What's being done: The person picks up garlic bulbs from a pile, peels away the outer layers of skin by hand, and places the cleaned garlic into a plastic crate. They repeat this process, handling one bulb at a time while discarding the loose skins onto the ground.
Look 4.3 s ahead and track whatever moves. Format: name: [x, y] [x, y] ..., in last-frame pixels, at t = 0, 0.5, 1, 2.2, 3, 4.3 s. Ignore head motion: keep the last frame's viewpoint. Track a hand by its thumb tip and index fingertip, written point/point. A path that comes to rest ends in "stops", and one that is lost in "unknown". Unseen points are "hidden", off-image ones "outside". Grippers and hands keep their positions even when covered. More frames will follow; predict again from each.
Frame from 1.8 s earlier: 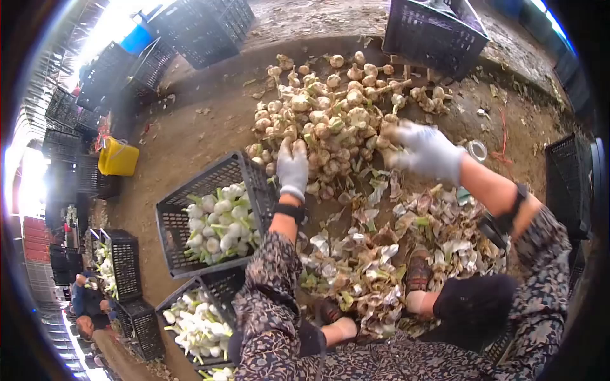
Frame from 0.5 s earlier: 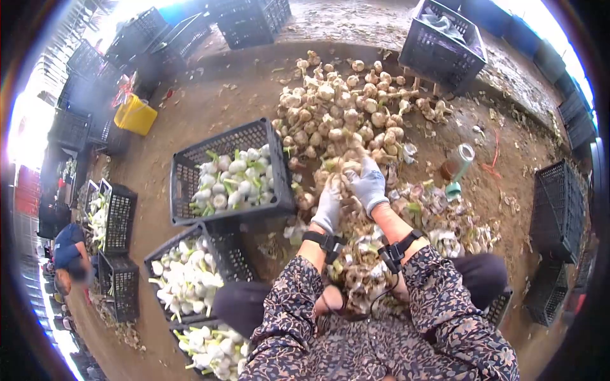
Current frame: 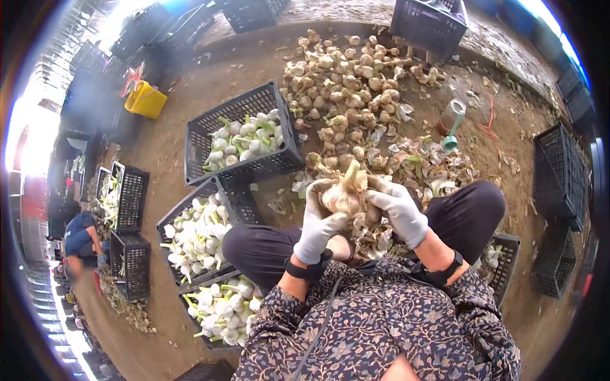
garlic bulb: [343, 197] [342, 215] [344, 215] [362, 220] [326, 133] hidden
left hand: [349, 215]/[332, 182] [357, 223]/[333, 202] [348, 216]/[333, 195] [346, 207]/[368, 205] [356, 238]/[362, 210] [350, 177]/[342, 151]
right hand: [368, 192]/[357, 182] [404, 188]/[395, 178] [356, 207]/[352, 203] [376, 210]/[361, 182] [331, 118]/[324, 118] [368, 166]/[368, 157]

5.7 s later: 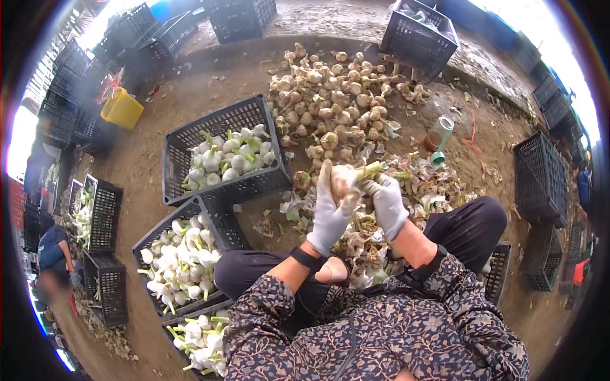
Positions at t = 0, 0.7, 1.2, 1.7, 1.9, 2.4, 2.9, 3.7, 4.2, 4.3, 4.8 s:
garlic bulb: [345, 180] [357, 216] [341, 204] [352, 224] [351, 217] [325, 158] hidden hidden hidden hidden hidden
garlic bulb: hidden hidden hidden hidden hidden hidden [346, 198] [353, 188] [344, 187] stops
left hand: [352, 187]/[329, 160] [351, 202]/[365, 207] [337, 188]/[345, 198] [355, 203]/[358, 210] [348, 196]/[356, 208] [373, 246]/[373, 247] [356, 196]/[348, 186] [358, 194]/[354, 179] [351, 187]/[336, 173] [350, 188]/[340, 175] [353, 184]/[342, 171]
right hand: [361, 179]/[356, 177] [374, 169]/[375, 164] [356, 209]/[353, 196] [357, 201]/[359, 197] [359, 205]/[352, 185] [339, 149]/[336, 140] [335, 144]/[335, 139] [368, 184]/[367, 191] [368, 179]/[359, 178] [362, 178]/[355, 179] [371, 173]/[361, 173]

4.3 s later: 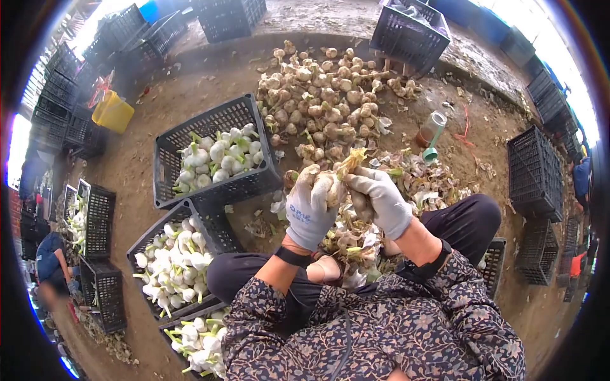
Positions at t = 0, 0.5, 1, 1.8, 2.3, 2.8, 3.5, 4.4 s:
garlic bulb: [331, 189] [332, 187] [331, 187] [318, 189] [321, 185] [326, 184] [325, 190] [336, 204]
left hand: [338, 189]/[327, 177] [341, 185]/[329, 172] [338, 186]/[329, 176] [292, 170]/[327, 172] [337, 185]/[308, 165] [345, 191]/[324, 169] [334, 195]/[330, 173] [347, 213]/[340, 190]
right hand: [350, 179]/[343, 180] [359, 174]/[349, 174] [356, 182]/[348, 177] [365, 172]/[358, 161] [342, 178]/[332, 175] [349, 179]/[347, 172] [348, 187]/[345, 180] [357, 200]/[358, 193]

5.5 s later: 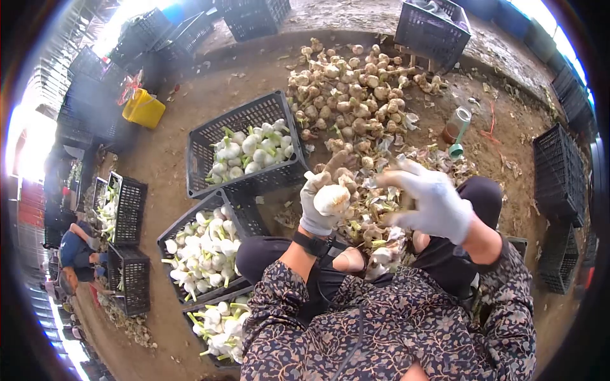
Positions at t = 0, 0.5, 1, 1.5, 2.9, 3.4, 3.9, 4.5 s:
garlic bulb: [332, 200] [319, 204] [265, 141] hidden hidden hidden hidden hidden
garlic bulb: [322, 172] [322, 172] [322, 172] [328, 166] [371, 227] [374, 234] [372, 196] [379, 240]
left hand: [322, 176]/[343, 158] [313, 175]/[319, 155] [301, 138]/[309, 138] [334, 167]/[324, 162] [384, 236]/[370, 196] [384, 246]/[361, 195] [355, 204]/[370, 194] [365, 224]/[374, 201]
right hand: [391, 220]/[384, 182] [341, 222]/[331, 216] [386, 235]/[380, 234] [419, 151]/[414, 143] [380, 217]/[376, 207] [374, 228]/[368, 217] [385, 211]/[380, 205] [407, 187]/[406, 188]

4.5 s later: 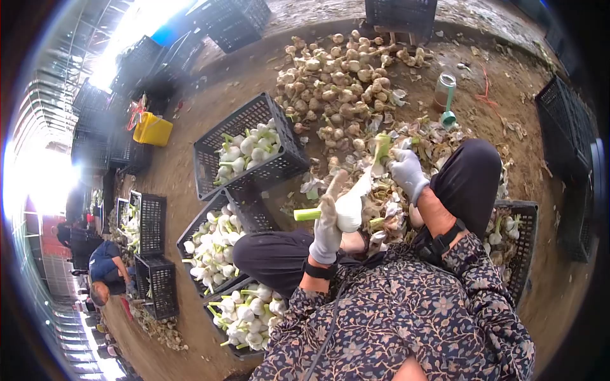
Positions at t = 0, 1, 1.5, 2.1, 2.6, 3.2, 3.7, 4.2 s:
garlic bulb: [347, 211] [244, 149] hidden hidden hidden hidden hidden hidden
garlic bulb: hidden hidden hidden [376, 154] [361, 190] [349, 187] [356, 185] [355, 202]
left hand: [323, 196]/[340, 176] [231, 147]/[244, 138] [381, 159]/[384, 144] [386, 159]/[371, 132] [371, 202]/[357, 170] [332, 170]/[342, 159] [350, 178]/[350, 163] [343, 188]/[355, 175]
right hand: [386, 160]/[385, 161] [439, 118]/[447, 91] [423, 115]/[422, 108] [396, 149]/[389, 130] [381, 183]/[374, 176] [360, 178]/[355, 178] [356, 193]/[350, 187] [393, 156]/[394, 156]

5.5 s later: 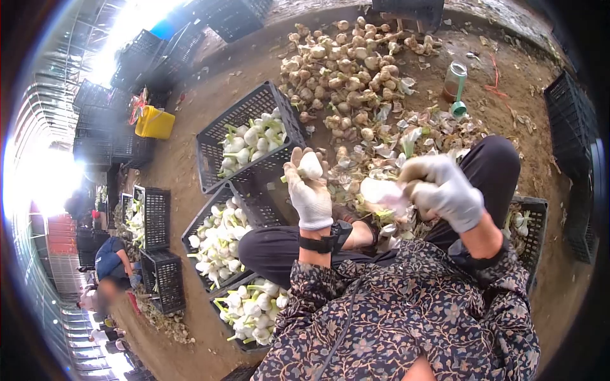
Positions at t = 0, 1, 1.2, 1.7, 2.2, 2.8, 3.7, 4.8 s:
garlic bulb: [310, 167] [347, 161] [347, 161] [336, 198] [326, 208] [353, 203] [356, 232] [353, 212]
garlic bulb: [342, 154] [349, 146] [351, 138] [341, 179] [323, 191] [344, 173] [381, 211] [374, 172]
left hand: [284, 166]/[296, 151] [342, 140]/[348, 142] [333, 135]/[348, 132] [363, 188]/[331, 157] [351, 192]/[309, 172] [319, 168]/[349, 160] [363, 215]/[377, 194] [368, 196]/[346, 152]
right hand: [411, 194]/[399, 192] [402, 99]/[399, 92] [382, 122]/[373, 111] [360, 171]/[354, 179] [375, 166]/[366, 148] [366, 167]/[364, 166] [391, 159]/[381, 135] [374, 167]/[374, 171]

